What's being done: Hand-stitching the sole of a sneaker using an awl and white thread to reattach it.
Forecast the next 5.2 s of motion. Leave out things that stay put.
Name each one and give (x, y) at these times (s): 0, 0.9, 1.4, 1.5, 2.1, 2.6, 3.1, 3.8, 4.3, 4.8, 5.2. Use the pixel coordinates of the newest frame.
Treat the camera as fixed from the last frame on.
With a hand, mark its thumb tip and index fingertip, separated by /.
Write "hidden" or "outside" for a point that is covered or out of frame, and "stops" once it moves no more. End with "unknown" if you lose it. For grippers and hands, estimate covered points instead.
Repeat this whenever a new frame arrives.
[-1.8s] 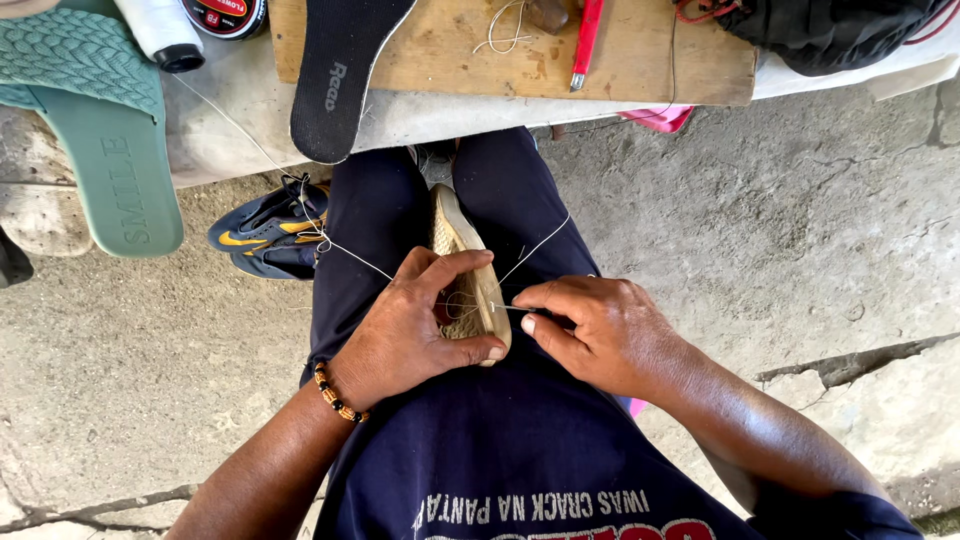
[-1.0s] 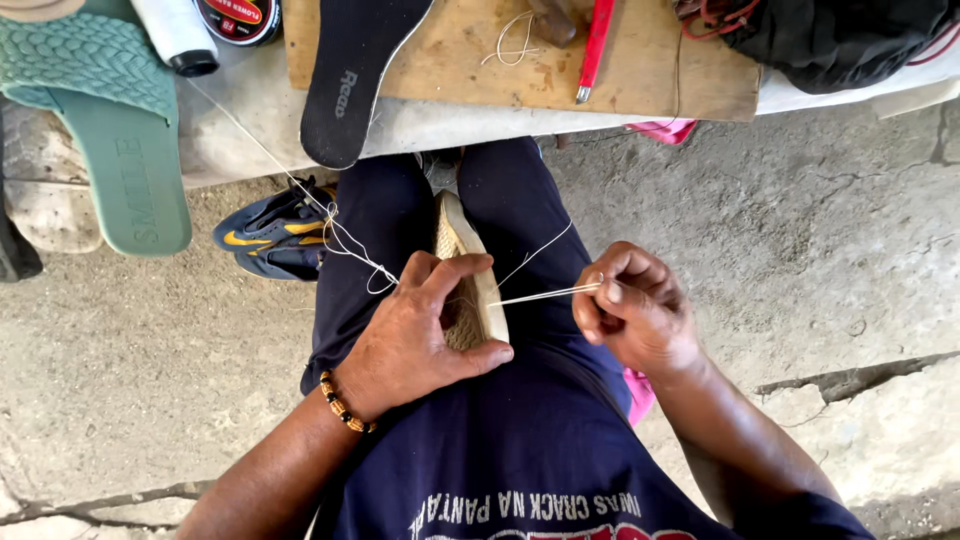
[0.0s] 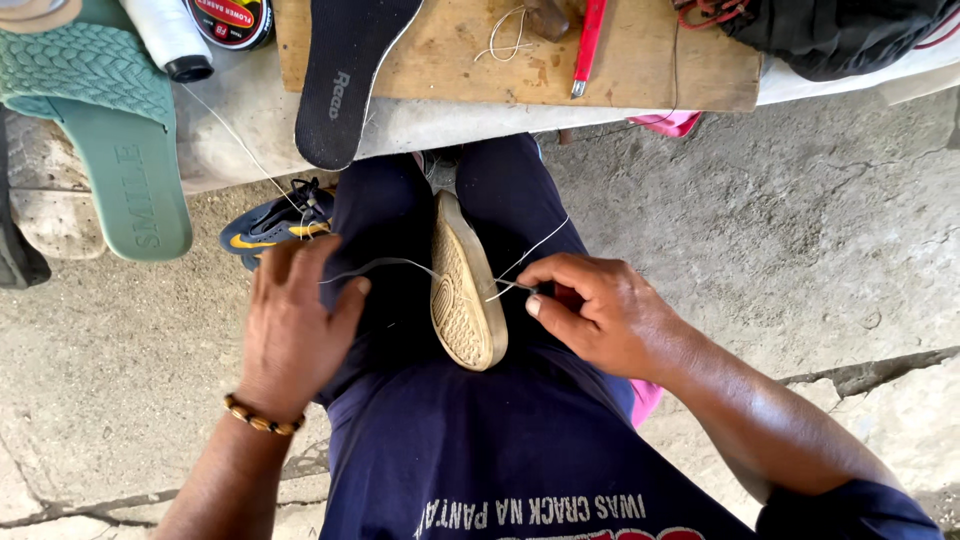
stitching awl with red and black handle: (552, 293) (638, 330) (625, 297) (547, 295) (520, 304) (543, 305) (550, 323) (536, 322) (533, 315) (525, 324) (524, 318)
white thread: (442, 278) (511, 291) (509, 279) (501, 287) (506, 298) (456, 298) (517, 267) stops
left hand: (360, 283)/(339, 254) (441, 315)/(445, 289) (435, 316)/(421, 327) (438, 339)/(405, 361) (452, 331)/(441, 301) (395, 304)/(356, 309) (448, 331)/(436, 274) (481, 332)/(467, 247) (481, 334)/(462, 250) (484, 337)/(463, 255) (490, 340)/(474, 262)
right hand: (530, 301)/(521, 278) (630, 318)/(592, 320) (630, 280)/(610, 263) (529, 296)/(504, 263) (468, 326)/(514, 294) (494, 314)/(524, 302) (559, 329)/(528, 306) (531, 328)/(499, 302) (536, 322)/(496, 304) (528, 327)/(493, 318) (523, 327)/(504, 312)

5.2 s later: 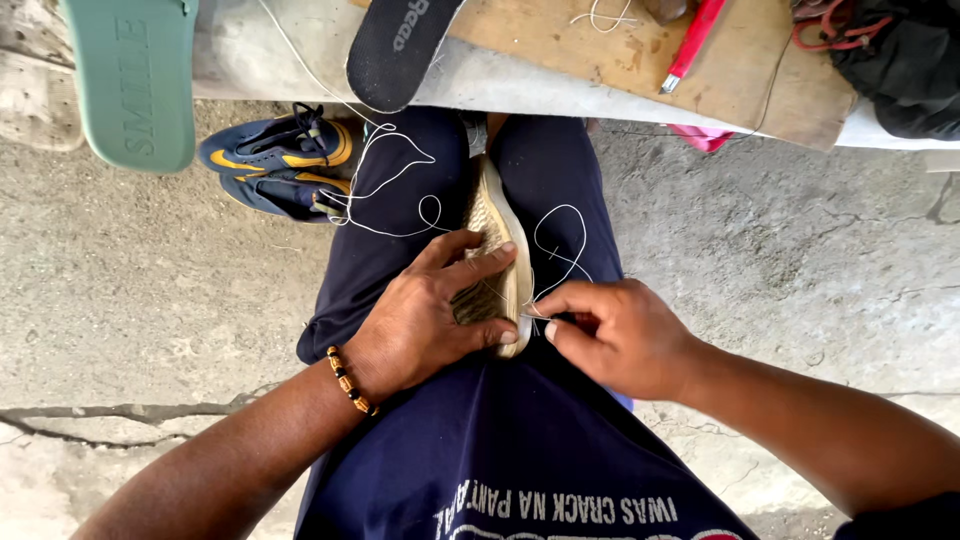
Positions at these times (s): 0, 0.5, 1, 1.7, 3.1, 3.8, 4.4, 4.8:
sneaker with beige sole: (497, 261) (493, 257) (498, 258) (505, 267) (515, 265) (506, 264) (520, 268) (519, 266)
stitching awl with red and black handle: (555, 318) (557, 311) (552, 307) (562, 300) (573, 295) (561, 308) (567, 312) (634, 320)
white thread: (549, 261) (549, 261) (549, 261) (548, 251) (514, 291) (540, 256) (556, 254) (560, 285)
left hand: (517, 335)/(512, 247) (511, 333)/(507, 243) (520, 331)/(512, 235) (493, 291)/(498, 274) (489, 325)/(488, 318) (486, 310)/(498, 309) (539, 346)/(550, 231) (544, 351)/(550, 253)
right hand: (552, 327)/(534, 308) (541, 327)/(531, 312) (541, 315)/(539, 298) (552, 315)/(553, 289) (551, 318)/(561, 282) (534, 323)/(554, 295) (524, 327)/(558, 294) (615, 304)/(611, 300)

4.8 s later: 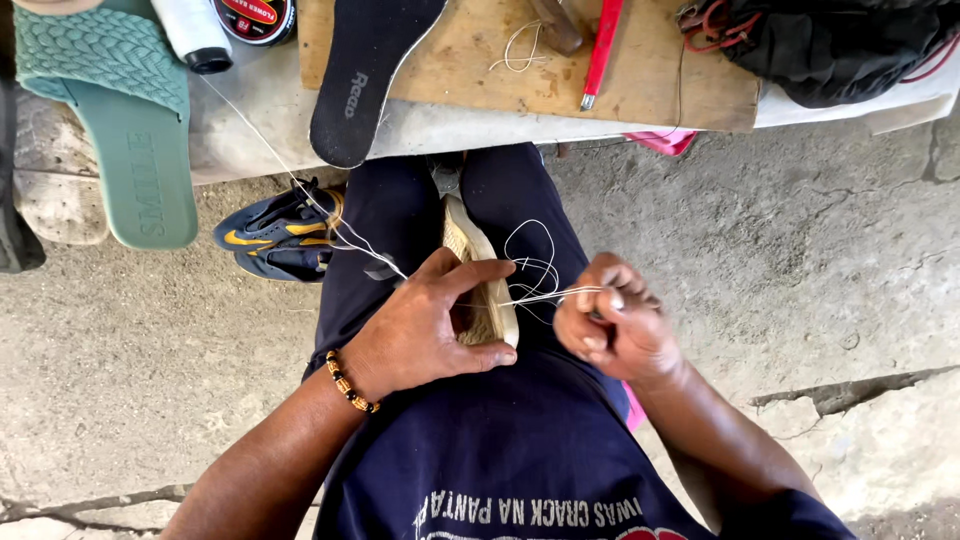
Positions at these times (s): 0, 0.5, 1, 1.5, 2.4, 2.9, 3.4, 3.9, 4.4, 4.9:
stitching awl with red and black handle: (595, 312) (530, 294) (547, 294) (539, 299) (556, 302) (552, 310) (548, 303) (553, 311) (548, 300) (615, 325)
white thread: (533, 295) (503, 281) (488, 296) (508, 290) (513, 290) (512, 286) (511, 289) (514, 286) (509, 289) (531, 291)
left hand: (515, 353)/(508, 264) (431, 292)/(401, 317) (387, 282)/(368, 252) (476, 312)/(477, 293) (472, 312)/(482, 293) (468, 306)/(479, 285) (454, 308)/(476, 290) (457, 311)/(476, 290) (458, 310)/(477, 290) (459, 310)/(474, 276)
right hand: (576, 301)/(572, 298) (474, 323)/(514, 290) (528, 307)/(525, 283) (526, 309)/(509, 287) (544, 306)/(527, 285) (534, 312)/(520, 291) (534, 308)/(519, 288) (538, 314)/(523, 295) (532, 301)/(517, 284) (602, 326)/(570, 324)

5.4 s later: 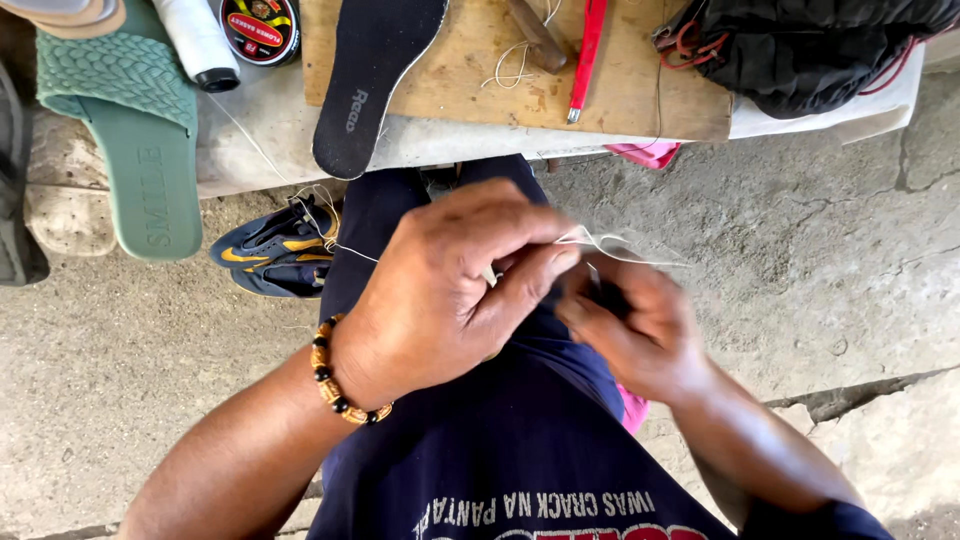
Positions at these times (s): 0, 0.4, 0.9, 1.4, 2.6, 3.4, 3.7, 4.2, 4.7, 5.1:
sneaker with beige sole: (486, 276) (486, 276) (486, 276) (469, 283) (463, 285) (472, 284) (455, 271) (454, 287) (460, 282) (462, 285)
stitching awl with red and black handle: (605, 295) (669, 288) (530, 290) (549, 300) (535, 303) (608, 332) (582, 313) (582, 332) (584, 312) (548, 324)
white thread: (579, 240) (552, 272) (496, 286) (508, 287) (467, 306) (533, 316) (534, 262) (527, 285) (527, 274) (527, 274)
left hand: (568, 252)/(567, 251) (509, 260)/(523, 215) (431, 339)/(412, 348) (455, 324)/(452, 301) (405, 309)/(380, 308) (463, 356)/(489, 254) (464, 346)/(463, 223) (455, 355)/(469, 248) (462, 363)/(468, 242) (489, 350)/(478, 252)
right hand: (561, 311)/(556, 297) (614, 296)/(594, 282) (510, 295)/(493, 246) (517, 303)/(507, 262) (489, 318)/(522, 307) (578, 345)/(567, 296) (563, 323)/(568, 295) (577, 346)/(559, 331) (578, 333)/(557, 284) (538, 338)/(515, 313)

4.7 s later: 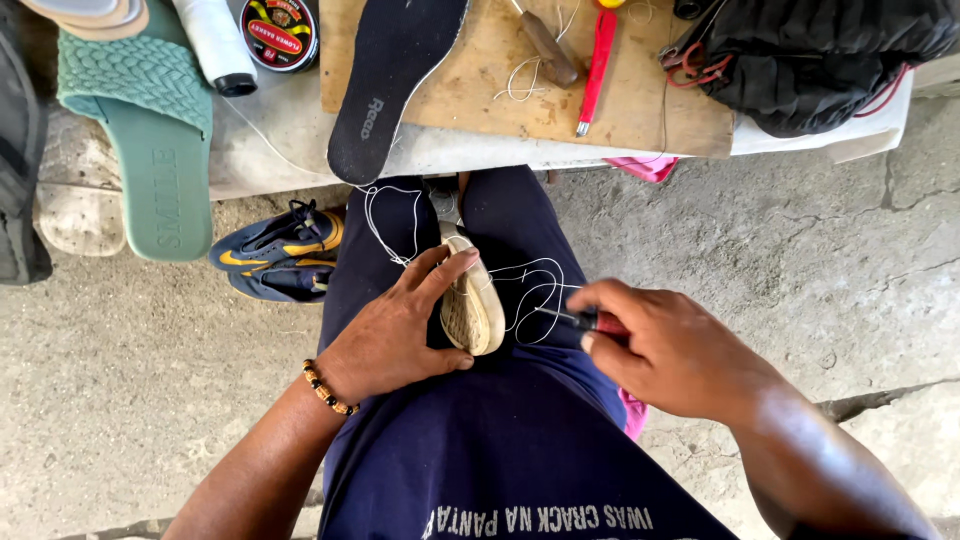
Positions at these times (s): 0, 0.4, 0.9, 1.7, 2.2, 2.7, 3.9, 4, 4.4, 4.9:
stitching awl with red and black handle: (593, 321) (557, 332) (534, 336) (535, 331) (533, 336) (539, 326) (551, 328) (551, 329) (544, 329) (547, 322)
left hand: (470, 369)/(478, 250) (498, 357)/(488, 260) (495, 357)/(491, 280) (495, 352)/(468, 330) (502, 355)/(477, 336) stops
right hand: (587, 342)/(566, 294) (547, 346)/(525, 321) (530, 348)/(502, 320) (533, 340)/(502, 319) (531, 333)/(505, 330) (538, 339)/(521, 330) (550, 337)/(514, 318) (549, 335)/(513, 316) (544, 329)/(513, 323) (538, 337)/(522, 329)

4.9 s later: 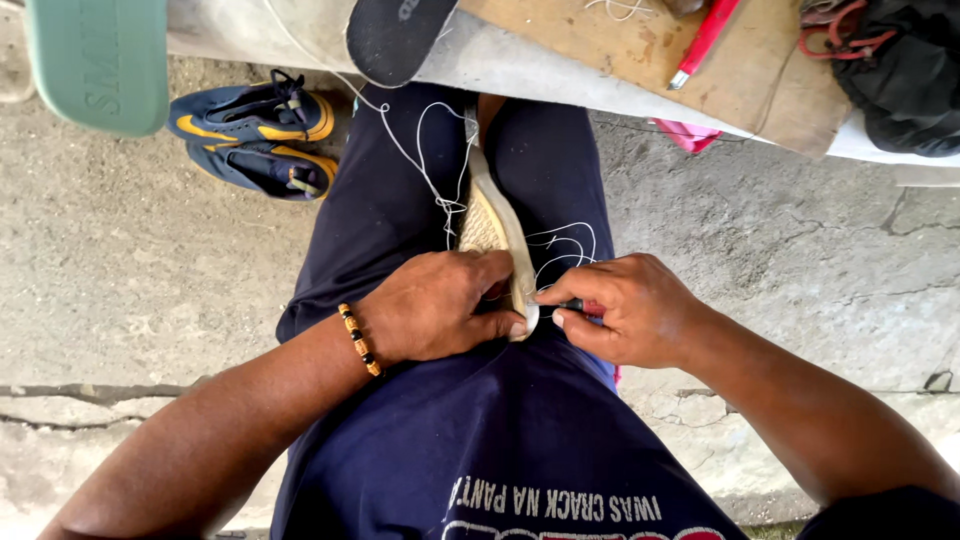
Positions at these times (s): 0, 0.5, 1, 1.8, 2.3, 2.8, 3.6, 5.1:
left hand: (520, 325)/(495, 294) (522, 331)/(499, 296) (524, 326)/(496, 297) (531, 317)/(513, 285) (526, 317)/(505, 287) (522, 317)/(504, 287) (526, 318)/(508, 285) (524, 310)/(504, 264)
right hand: (561, 319)/(545, 306) (552, 323)/(543, 310) (547, 313)/(547, 300) (570, 326)/(542, 298) (560, 309)/(550, 304) (553, 312)/(546, 304) (554, 308)/(551, 289) (560, 304)/(553, 274)

